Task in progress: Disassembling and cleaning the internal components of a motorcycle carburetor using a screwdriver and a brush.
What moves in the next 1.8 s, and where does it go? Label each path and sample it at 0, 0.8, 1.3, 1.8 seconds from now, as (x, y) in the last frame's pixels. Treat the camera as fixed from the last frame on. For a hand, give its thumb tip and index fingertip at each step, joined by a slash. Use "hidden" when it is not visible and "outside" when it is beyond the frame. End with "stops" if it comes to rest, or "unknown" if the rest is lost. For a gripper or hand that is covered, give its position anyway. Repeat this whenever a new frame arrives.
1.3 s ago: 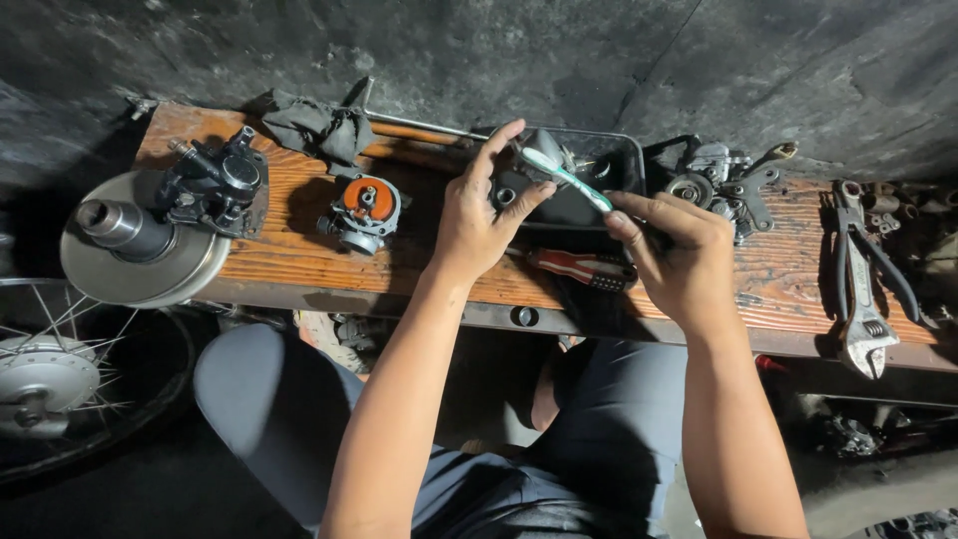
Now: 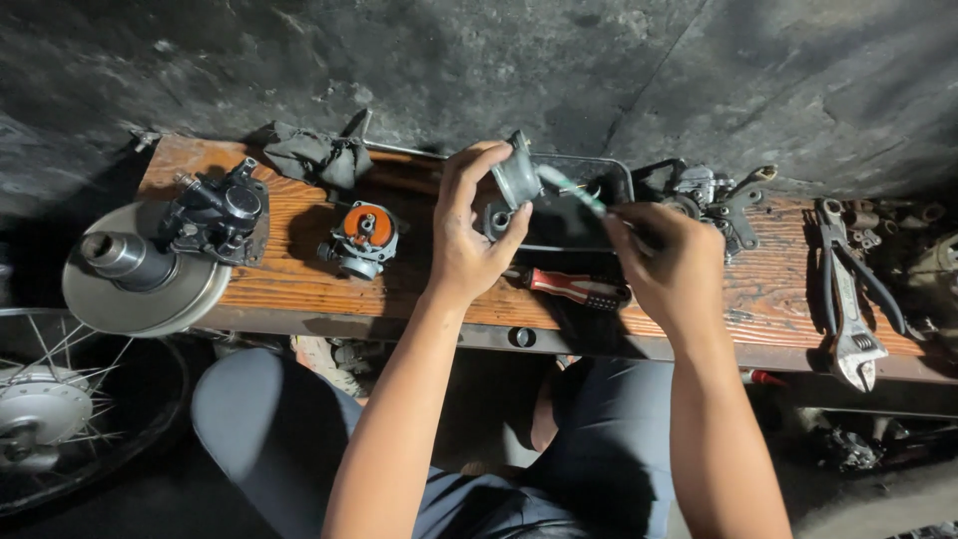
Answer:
green and white toothbrush: (590, 201) (570, 200) (567, 222) (579, 178)
left hand: (534, 200)/(511, 147) (529, 196)/(512, 148) (531, 207)/(480, 121) (531, 215)/(489, 127)
right hand: (611, 227)/(611, 216) (590, 220)/(591, 213) (585, 246)/(586, 238) (605, 202)/(602, 193)

